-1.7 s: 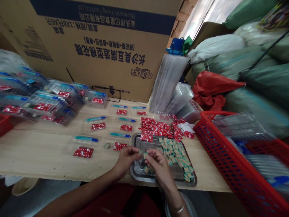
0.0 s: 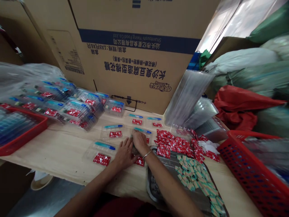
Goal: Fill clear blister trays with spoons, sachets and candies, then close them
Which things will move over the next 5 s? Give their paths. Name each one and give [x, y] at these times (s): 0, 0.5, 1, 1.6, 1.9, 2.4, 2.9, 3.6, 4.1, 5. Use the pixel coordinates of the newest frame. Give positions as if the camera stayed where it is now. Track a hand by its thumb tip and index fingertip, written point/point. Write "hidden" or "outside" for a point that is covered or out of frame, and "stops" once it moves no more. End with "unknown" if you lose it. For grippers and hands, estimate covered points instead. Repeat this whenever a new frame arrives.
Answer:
small stack of green-and-tan candies: hidden hidden [175, 187] [178, 181] [176, 181] [172, 180] [174, 180] [172, 176] [169, 179] [165, 181]
left hand: [137, 156]/[134, 141] [140, 148]/[136, 138] [150, 157]/[150, 155] [174, 178]/[173, 177] [178, 185]/[173, 179] [171, 181]/[168, 177] [175, 184]/[170, 177] [171, 178]/[167, 172] [171, 180]/[166, 174] [167, 184]/[164, 179]
right hand: [134, 136]/[131, 135] [177, 164]/[174, 163] [174, 188]/[175, 190] [180, 182]/[177, 182] [177, 180]/[175, 181] [177, 185]/[175, 187] [173, 178]/[173, 183] [171, 175]/[168, 175] [170, 177]/[166, 179] [168, 181]/[165, 184]

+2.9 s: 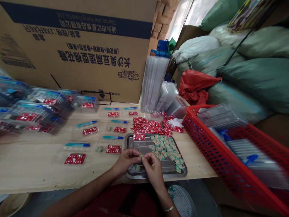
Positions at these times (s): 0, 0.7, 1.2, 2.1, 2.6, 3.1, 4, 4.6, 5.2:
small stack of green-and-tan candies: [141, 157] [140, 155] [138, 158] [136, 161] [137, 160] [136, 158] [122, 139] [126, 116] [125, 115]
left hand: [143, 160]/[141, 156] [139, 156]/[138, 153] [138, 158]/[137, 155] [138, 163]/[137, 159] [137, 163]/[136, 158] [134, 160]/[134, 156] [118, 144]/[117, 133] [117, 141]/[115, 130] [117, 140]/[116, 130]
right hand: [143, 156]/[144, 161] [141, 154]/[140, 155] [140, 156]/[137, 159] [139, 160]/[137, 163] [143, 155]/[142, 156] [139, 158]/[139, 159] [120, 138]/[120, 138] [123, 114]/[124, 115] [123, 114]/[124, 113]

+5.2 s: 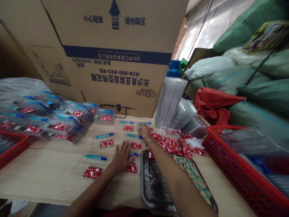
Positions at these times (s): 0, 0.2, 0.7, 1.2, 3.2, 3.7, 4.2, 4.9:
small stack of green-and-tan candies: hidden hidden hidden [167, 180] hidden hidden [163, 173] [162, 179]
left hand: [133, 155]/[131, 144] [134, 154]/[134, 144] [164, 177]/[166, 180] [172, 181]/[167, 179] unknown
right hand: [139, 128]/[139, 127] [148, 137]/[147, 138] [174, 194]/[172, 193] [171, 179]/[169, 180] unknown

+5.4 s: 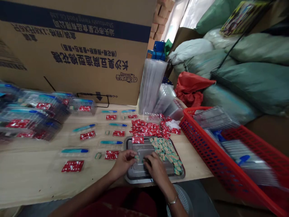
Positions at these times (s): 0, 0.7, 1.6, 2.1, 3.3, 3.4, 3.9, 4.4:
small stack of green-and-tan candies: [137, 158] [115, 163] [54, 174] [58, 171] stops
left hand: [137, 160]/[136, 156] [115, 168]/[114, 162] [43, 180]/[50, 174] [84, 160]/[86, 158] [144, 157]/[150, 158] [146, 158]/[152, 160] [145, 159]/[148, 160] [145, 163]/[148, 165]
right hand: [147, 161]/[144, 160] [115, 164]/[114, 164] [57, 174]/[53, 179] [133, 156]/[130, 158] [154, 166]/[153, 168] [161, 168]/[160, 169] [161, 166]/[159, 166] [161, 170]/[158, 169]

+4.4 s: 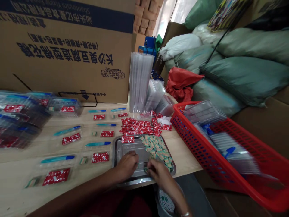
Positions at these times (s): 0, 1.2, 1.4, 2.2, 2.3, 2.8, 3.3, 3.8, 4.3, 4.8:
small stack of green-and-tan candies: hidden [106, 163] [99, 161] [54, 148] stops
left hand: [134, 164]/[138, 165] [102, 161]/[105, 159] [95, 163]/[97, 162] [43, 153]/[49, 148] [45, 152]/[51, 146] [63, 141]/[64, 141] [122, 157]/[125, 158] [127, 160]/[128, 157] [126, 166]/[127, 149] [127, 166]/[127, 156]
right hand: [151, 169]/[148, 169] [107, 161]/[104, 163] [98, 161]/[98, 162] [53, 147]/[51, 150] [54, 145]/[50, 146] [141, 142]/[138, 141] [149, 155]/[147, 156] [142, 157]/[142, 159] [128, 160]/[124, 161] [127, 160]/[128, 163]

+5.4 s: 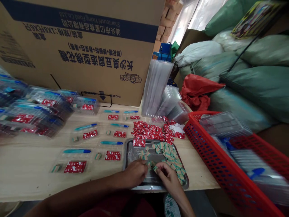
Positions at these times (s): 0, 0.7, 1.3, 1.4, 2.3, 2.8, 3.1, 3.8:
small stack of green-and-tan candies: [148, 166] [143, 153] [144, 151] [144, 152] [132, 160] [103, 150] [96, 116] [98, 117]
left hand: [143, 175]/[146, 177] [139, 157]/[141, 156] [140, 153]/[143, 153] [142, 153]/[142, 153] [136, 159]/[136, 158] [108, 151]/[108, 146] [74, 153]/[77, 147] [74, 159]/[78, 157]
right hand: [157, 167]/[155, 169] [150, 148]/[148, 148] [148, 155]/[147, 155] [146, 155]/[146, 156] [134, 159]/[135, 159] [110, 152]/[108, 152] [99, 116]/[100, 118] [102, 117]/[100, 118]

